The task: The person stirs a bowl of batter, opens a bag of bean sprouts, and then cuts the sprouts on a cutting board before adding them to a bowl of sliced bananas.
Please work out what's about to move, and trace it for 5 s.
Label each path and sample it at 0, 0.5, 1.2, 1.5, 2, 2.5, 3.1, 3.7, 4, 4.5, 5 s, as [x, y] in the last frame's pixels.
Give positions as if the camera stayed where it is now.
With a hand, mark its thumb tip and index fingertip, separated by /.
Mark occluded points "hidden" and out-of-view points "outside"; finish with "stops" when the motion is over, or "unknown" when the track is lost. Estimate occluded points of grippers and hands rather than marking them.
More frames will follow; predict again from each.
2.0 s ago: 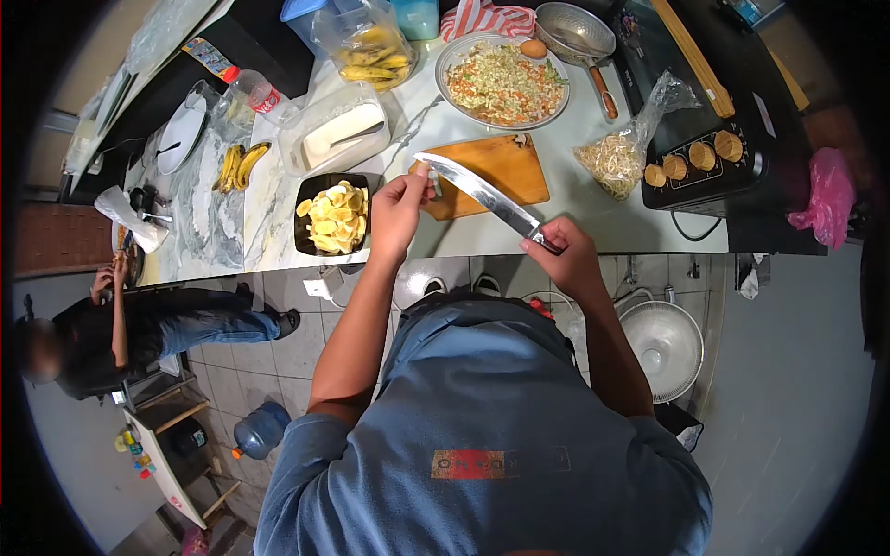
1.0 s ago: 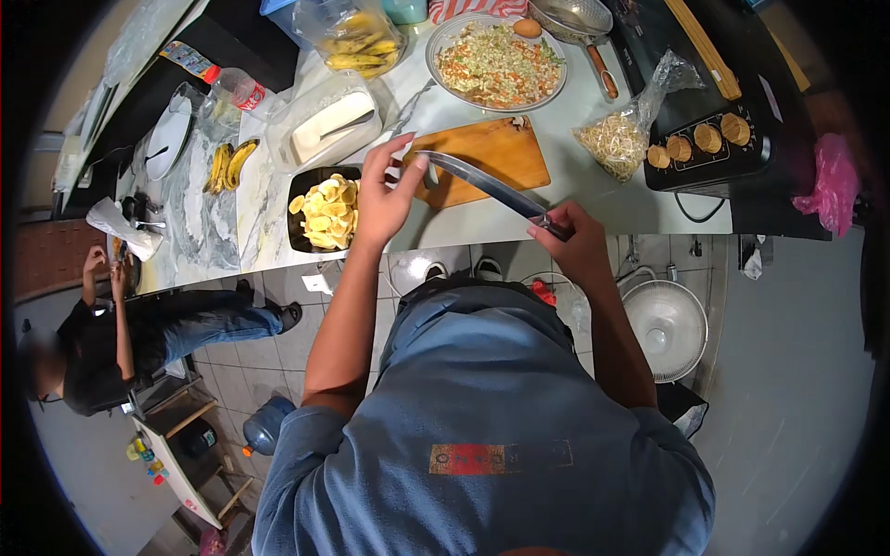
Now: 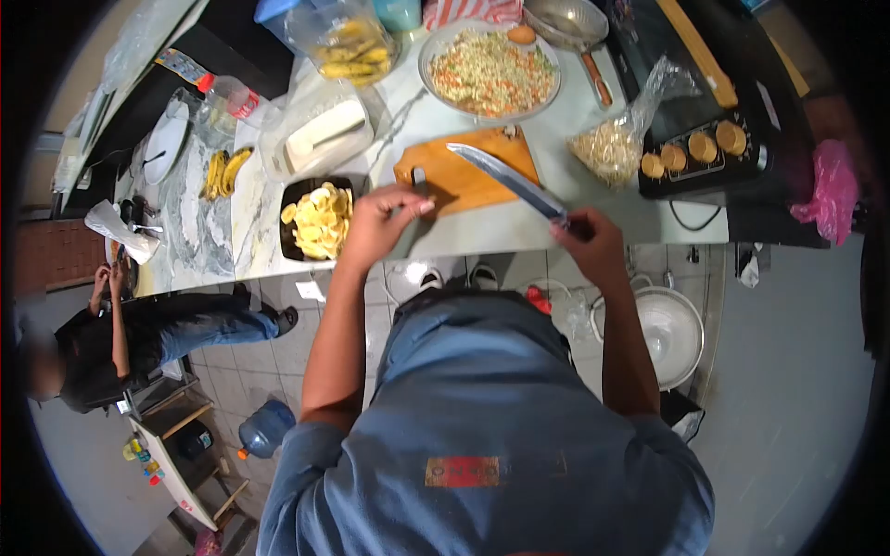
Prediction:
large kitchen knife: [515, 179] [493, 168] [541, 194] [532, 190] [495, 182] [491, 180] [468, 169] [475, 160] [477, 162] [481, 158] [494, 160]
left hand: [426, 208]/[421, 205] [425, 216]/[419, 217] [417, 195]/[392, 187] [412, 204]/[392, 199] [409, 207]/[390, 203] [413, 210]/[386, 196] [406, 203]/[377, 185] [420, 185]/[406, 194] [429, 191]/[410, 198] [439, 201]/[412, 202] [433, 200]/[410, 202]
right hand: [555, 230]/[567, 224] [535, 212]/[536, 219] [574, 240]/[575, 242] [557, 232]/[562, 235] [523, 215]/[530, 226] [519, 208]/[529, 211] [503, 197]/[509, 177] [520, 183]/[524, 178] [512, 199]/[521, 188] [516, 186]/[518, 171] [605, 167]/[620, 158]

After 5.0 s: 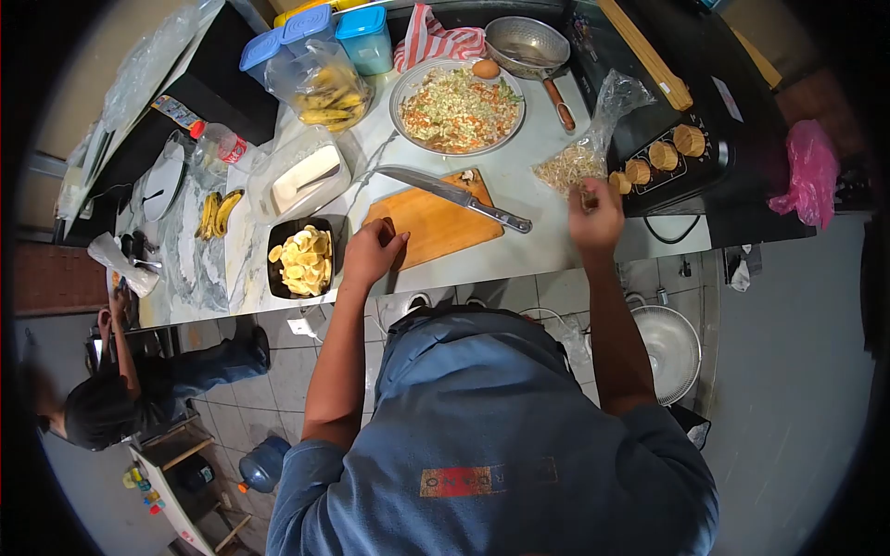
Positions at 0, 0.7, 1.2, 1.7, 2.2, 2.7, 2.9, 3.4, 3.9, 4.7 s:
clear plastic bag of bean sprouts: [583, 154] [578, 163] [543, 168] [530, 165] [518, 172] [506, 163] [513, 160] [572, 136] [574, 162] [568, 174]
left hand: [406, 236]/[386, 240] [402, 239]/[390, 242] [401, 240]/[389, 240] [404, 217]/[398, 221] [469, 145]/[465, 141] [474, 140]/[483, 137] [487, 133]/[501, 125] [550, 84]/[566, 88] [569, 118]/[568, 104] [544, 156]/[547, 141]
right hand: [567, 190]/[581, 179] [599, 154]/[591, 152] [569, 146]/[554, 146] [551, 144]/[539, 142] [537, 151]/[527, 144] [496, 154]/[506, 137] [530, 142]/[531, 140] [631, 107]/[618, 110] [613, 127]/[605, 140] [622, 147]/[603, 132]

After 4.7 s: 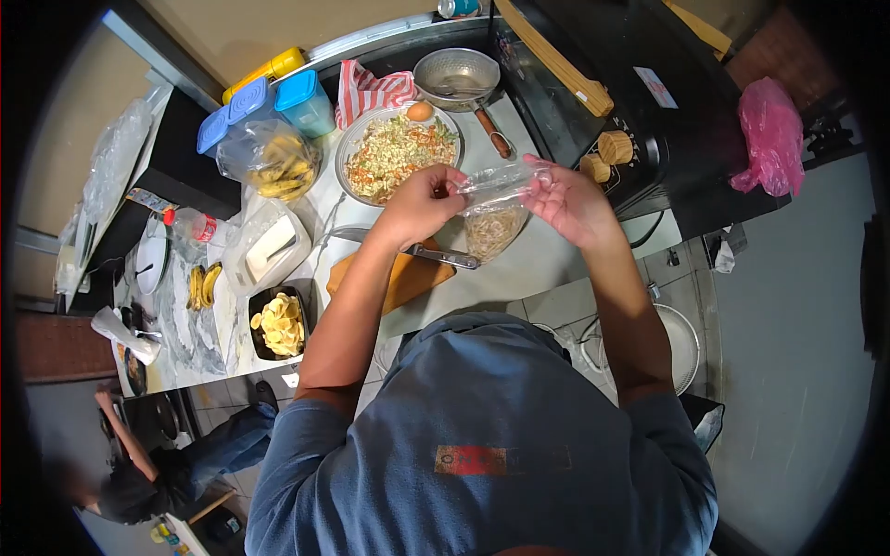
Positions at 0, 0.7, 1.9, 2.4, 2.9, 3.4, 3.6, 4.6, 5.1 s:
clear plastic bag of bean sprouts: [494, 213] [479, 221] [482, 229] [481, 210] [480, 216] [482, 213] [481, 208] [480, 203] [469, 202]
left hand: [465, 201]/[468, 185] [452, 196]/[452, 199] [455, 199]/[454, 196] [458, 195]/[464, 199] [447, 192]/[452, 192] [462, 217]/[461, 181] [465, 224]/[463, 182] [440, 204]/[448, 181] [440, 217]/[447, 193]
right hand: [544, 172]/[525, 160] [512, 171]/[498, 174] [489, 198]/[486, 199] [503, 184]/[497, 183] [496, 192]/[502, 184] [501, 214]/[499, 190] [496, 220]/[497, 183] [489, 239]/[522, 176] [477, 235]/[493, 187]

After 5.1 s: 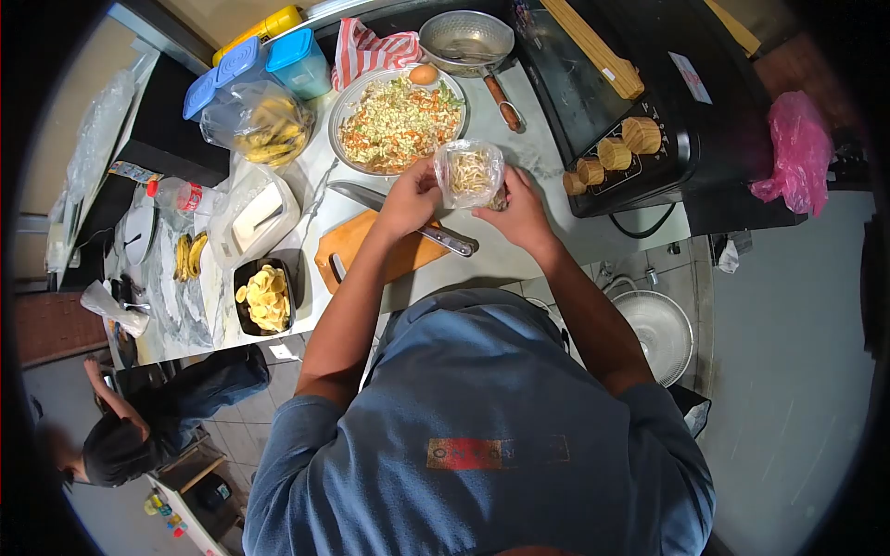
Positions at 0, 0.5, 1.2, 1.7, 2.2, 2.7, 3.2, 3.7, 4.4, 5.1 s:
left hand: [439, 190]/[448, 165] [435, 175]/[439, 154] [445, 173]/[444, 163] [448, 169]/[447, 157] [445, 167]/[445, 157] [449, 172]/[449, 162] [447, 168]/[446, 159] stops
right hand: [478, 211]/[498, 161] [493, 195]/[517, 147] [479, 181]/[484, 159] [477, 178]/[480, 166] [492, 169]/[496, 167] [484, 176]/[490, 164] [490, 166]/[491, 158] [490, 161]/[489, 144] [493, 162]/[499, 147] [497, 153]/[501, 144]

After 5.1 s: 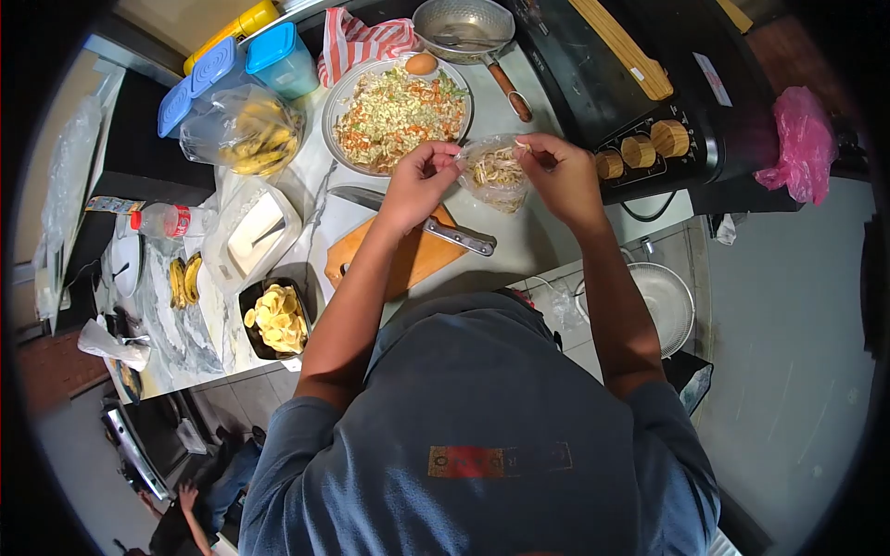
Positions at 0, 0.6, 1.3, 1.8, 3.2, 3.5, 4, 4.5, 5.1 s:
large kitchen knife: [428, 224] [428, 224] [428, 224] [428, 224] [428, 224] [428, 224] [428, 224] [404, 212] [411, 214]
small bunch of bean sprouts: hidden hidden [520, 151] [394, 238] [374, 251] [374, 251] [375, 252] [375, 249] [390, 242]
left hand: [462, 168]/[460, 155] [459, 168]/[458, 156] [441, 181]/[440, 169] [336, 235]/[335, 226] [359, 264]/[352, 253] [360, 265]/[354, 249] [355, 258]/[349, 247] [386, 249]/[378, 238] [403, 245]/[394, 236]
right hand: [521, 152]/[522, 141] [529, 153]/[531, 139] [517, 151]/[519, 138] [396, 231]/[394, 221] [397, 247]/[385, 233] [401, 242]/[387, 230] [395, 248]/[394, 230] [438, 238]/[438, 222] [455, 248]/[457, 224]

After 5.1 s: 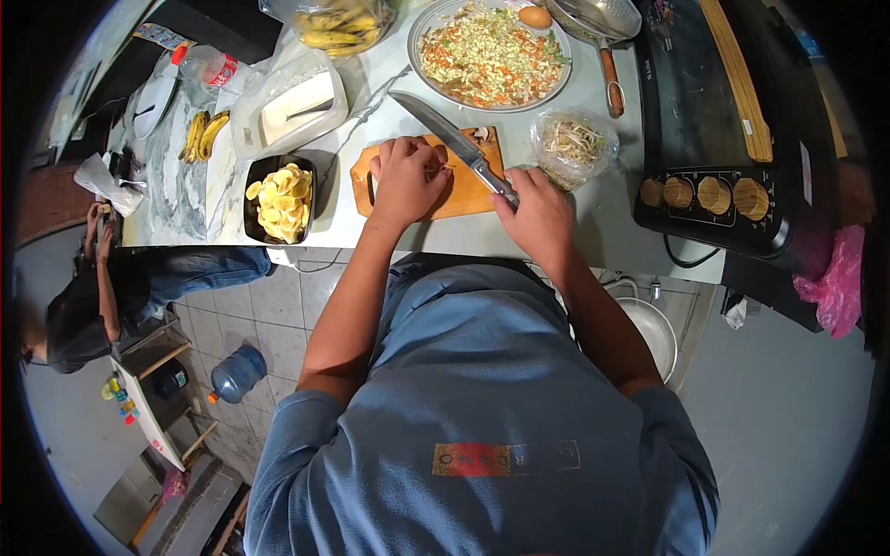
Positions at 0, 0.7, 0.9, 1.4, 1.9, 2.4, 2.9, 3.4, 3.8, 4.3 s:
large kitchen knife: [464, 149] [466, 150] [466, 148] [460, 144] [457, 143] [457, 142] [458, 143] [448, 135] stops
small bunch of bean sprouts: [432, 167] [426, 168] [414, 168] [415, 168] [415, 168] [415, 168] [415, 168] [415, 168] [415, 168] hidden
left hand: [445, 175]/[439, 163] [445, 173]/[436, 162] [428, 171]/[419, 161] [391, 175]/[381, 163] [378, 176]/[370, 166] [376, 177]/[368, 166] [374, 173]/[370, 167] [300, 196]/[298, 194] [228, 192]/[224, 187] [240, 195]/[242, 192]
right hand: [498, 200]/[510, 178] [495, 205]/[510, 180] [494, 205]/[510, 178] [491, 203]/[506, 178] [486, 207]/[503, 176] [486, 196]/[503, 168] [487, 189]/[491, 175] [441, 185]/[444, 174] [363, 162]/[367, 151] [323, 160]/[329, 146]

